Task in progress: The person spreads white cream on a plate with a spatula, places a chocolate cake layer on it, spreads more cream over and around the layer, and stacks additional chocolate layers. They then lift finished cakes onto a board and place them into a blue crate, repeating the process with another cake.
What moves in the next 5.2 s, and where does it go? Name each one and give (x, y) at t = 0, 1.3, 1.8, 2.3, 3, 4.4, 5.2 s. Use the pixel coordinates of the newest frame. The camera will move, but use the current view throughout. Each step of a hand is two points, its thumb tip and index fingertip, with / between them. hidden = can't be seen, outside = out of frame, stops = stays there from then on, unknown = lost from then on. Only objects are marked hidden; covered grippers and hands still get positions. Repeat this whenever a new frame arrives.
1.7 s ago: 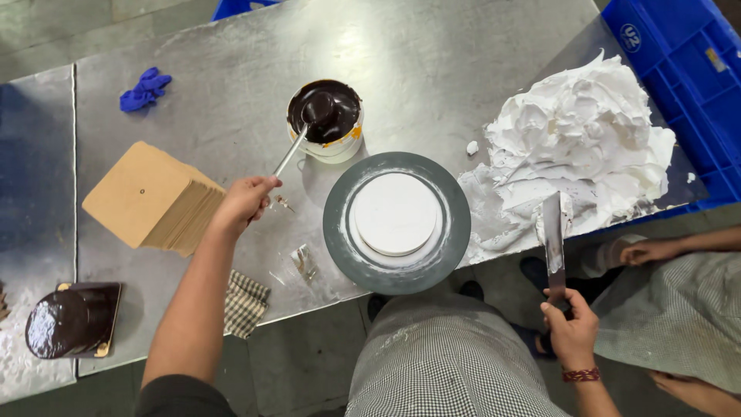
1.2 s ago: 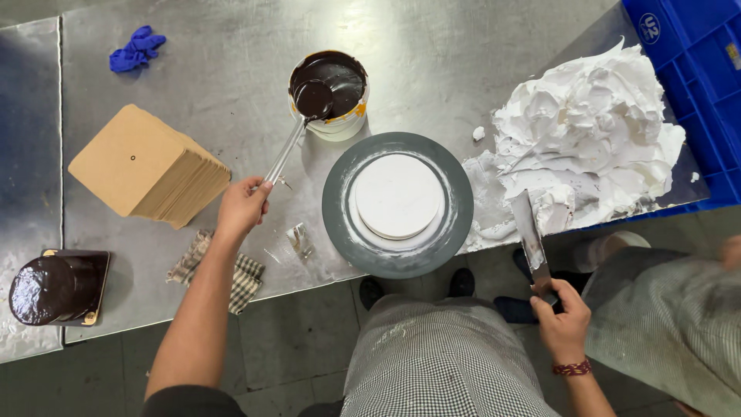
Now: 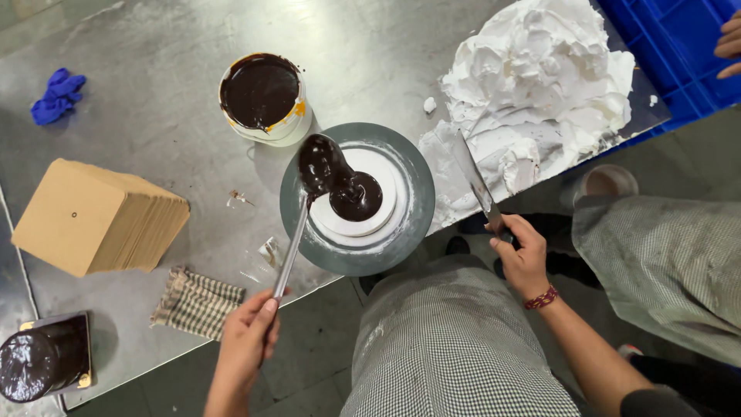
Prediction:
steel ladle: (300, 229) (245, 149) stops
black-handled icing spatula: (483, 195) (398, 230) (395, 239) (395, 246) (393, 242) (304, 76) (315, 258)
round frosted cake: (353, 191) (362, 194) (361, 190) (360, 191) (362, 192) (365, 198) (373, 182)
serrated metal scraper: (278, 261) (278, 261) (278, 261) (278, 261) (278, 261) (278, 261) (292, 276)
left hand: (272, 301)/(282, 291) (377, 284)/(390, 287) (365, 275)/(380, 281) (317, 256)/(332, 261) (373, 276)/(383, 275) (384, 281)/(388, 280) (326, 281)/(342, 287)
right hand: (496, 240)/(495, 222) (438, 292)/(430, 252) (437, 300)/(428, 260) (438, 307)/(429, 266) (435, 305)/(426, 263) (355, 102)/(337, 80) (359, 293)/(362, 263)

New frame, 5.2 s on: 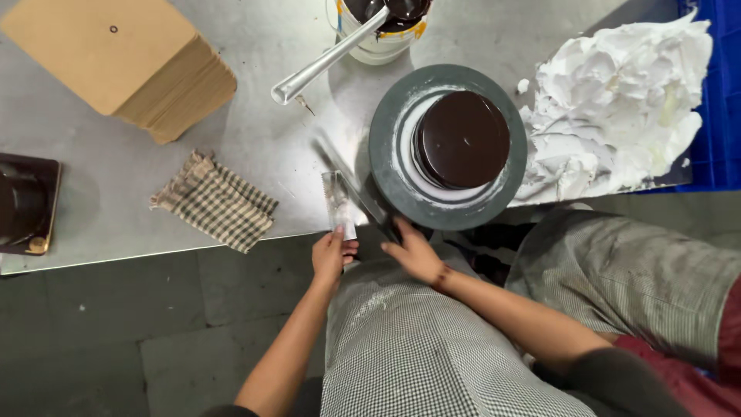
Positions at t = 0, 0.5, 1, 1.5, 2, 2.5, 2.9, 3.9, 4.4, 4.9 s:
black-handled icing spatula: (359, 195) (341, 164) (341, 164) (341, 164) (341, 164) (341, 164) (341, 164) (341, 164) (342, 161) (396, 234)
serrated metal scraper: (339, 205) (386, 250) (541, 200) (507, 186) (496, 187) (492, 185) (495, 187) (478, 34) (309, 204) (309, 204)
left hand: (339, 222)/(351, 234) (369, 264)/(390, 289) (378, 163)/(383, 182) (402, 196)/(421, 207) (431, 208)/(441, 213) (360, 171)/(378, 160) (373, 173)/(375, 160) (388, 204)/(390, 202) (204, 237)/(215, 231) (143, 96)/(118, 62)
right hand: (380, 244)/(388, 216) (403, 265)/(394, 252) (562, 197)/(579, 199) (527, 180)/(541, 177) (508, 178)/(521, 170) (505, 179)/(515, 171) (508, 187)/(517, 181) (489, 37)/(494, 40) (339, 226)/(332, 197) (430, 293)/(421, 256)

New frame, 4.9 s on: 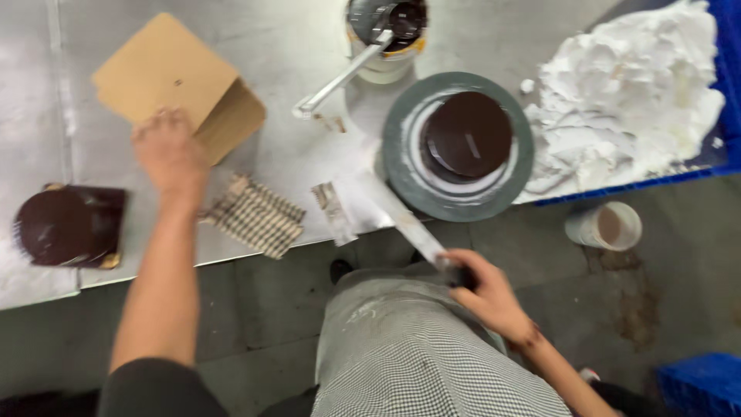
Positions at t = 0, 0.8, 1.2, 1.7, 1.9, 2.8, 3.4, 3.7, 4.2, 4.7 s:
black-handled icing spatula: (417, 234) (485, 182) (373, 237) (313, 157) (406, 186) (413, 254) (490, 218) (471, 210) outside outside
round grey-green cake turntable: (457, 147) (457, 147) (457, 147) (457, 147) (457, 147) (457, 147) (453, 148) (439, 147) (444, 144) (444, 144)
round frosted cake: (467, 136) (435, 138) (304, 224) (43, 140) (6, 94) (72, 133) stops
square cake board: (169, 79) (376, 197) (303, 238) (51, 157) (10, 110) (92, 141) stops
left hand: (192, 130)/(173, 104) (360, 239)/(359, 230) (306, 285)/(301, 267) (45, 227)/(41, 202) outside (44, 141)/(26, 117) (494, 320)/(497, 327) (403, 221)/(406, 223) (379, 121)/(375, 121) (502, 114)/(491, 93)
right hand: (455, 289)/(442, 254) (501, 212)/(493, 187) (403, 256)/(382, 237) (363, 193)/(339, 163) (441, 233)/(424, 197) (411, 290)/(418, 283) (498, 248)/(503, 212) (490, 237)/(486, 204) (712, 226)/(740, 212) outside

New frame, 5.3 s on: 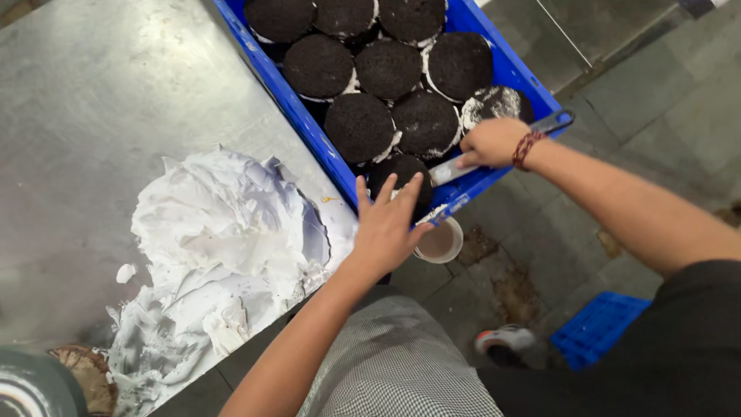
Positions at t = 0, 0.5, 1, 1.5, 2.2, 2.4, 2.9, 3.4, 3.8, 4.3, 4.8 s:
black-handled icing spatula: (475, 160) (512, 152) (256, 311) (155, 354) (232, 349) (166, 409) (130, 379) (144, 371) (155, 387) (162, 416) (173, 371)
round grey-green cake turntable: (29, 392) (29, 392) (29, 392) (29, 392) (29, 392) (41, 407) (45, 403) (39, 405) (47, 401) (36, 409) (42, 403)
chocolate layer cake with a cream dab: (399, 185) (408, 158) (156, 337) (15, 410) outside outside outside outside outside outside (24, 411)
left hand: (432, 227)/(416, 174) (475, 229)/(457, 162) outside outside outside outside outside outside outside outside outside
right hand: (457, 165)/(475, 159) (512, 154)/(537, 159) (263, 316)/(265, 312) (180, 358)/(186, 352) (247, 376)/(248, 348) outside/(167, 388) (162, 416)/(143, 389) (173, 413)/(157, 379) outside/(165, 391) outside/(165, 393) (193, 410)/(185, 373)

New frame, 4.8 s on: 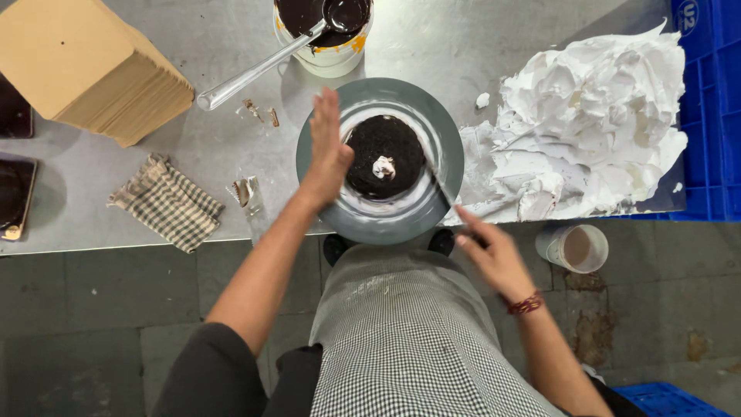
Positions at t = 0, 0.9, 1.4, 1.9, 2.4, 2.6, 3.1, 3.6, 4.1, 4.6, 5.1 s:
black-handled icing spatula: (454, 206) (456, 240) (442, 247) (451, 259) (445, 263) (446, 260) (444, 228) outside (627, 186) (654, 111) (610, 197)
round grey-green cake turntable: (380, 161) (379, 157) (378, 161) (376, 162) (369, 165) (359, 172) (377, 159) stops
chocolate layer cake with a cream dab: (383, 156) (382, 154) (378, 157) (378, 159) (370, 161) (362, 166) (377, 156) stops
left hand: (352, 145)/(333, 87) (311, 146)/(313, 159) (322, 196)/(337, 206) (419, 267)/(422, 273) (373, 251)/(391, 255) (358, 234)/(372, 242) (397, 173)/(459, 182) (427, 185)/(455, 190) (400, 250)/(401, 243) (340, 262)/(346, 249) (318, 244)/(325, 236)
right hand: (460, 248)/(458, 215) (462, 264)/(458, 229) (449, 274)/(445, 239) (457, 278)/(450, 281) (455, 282)/(448, 287) (452, 277)/(447, 281) (454, 254)/(447, 252) (726, 253)/outside (626, 220)/(631, 193) (632, 128)/(614, 116) (591, 203)/(587, 188)

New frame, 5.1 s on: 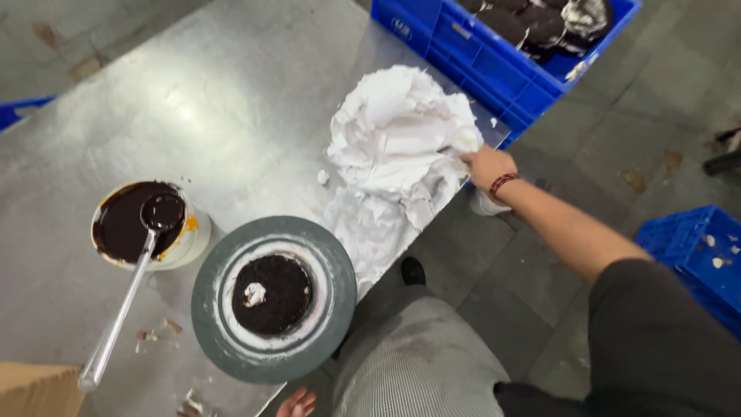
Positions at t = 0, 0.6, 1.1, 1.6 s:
black-handled icing spatula: (465, 160) (441, 217) (444, 244) (440, 273)
left hand: (302, 382)/(307, 366) (209, 365)/(226, 351) (360, 322)/(374, 315) (310, 369)/(328, 353)
right hand: (459, 173)/(448, 165) (445, 232)/(440, 213) (462, 254)/(449, 241) (439, 263)/(424, 257)

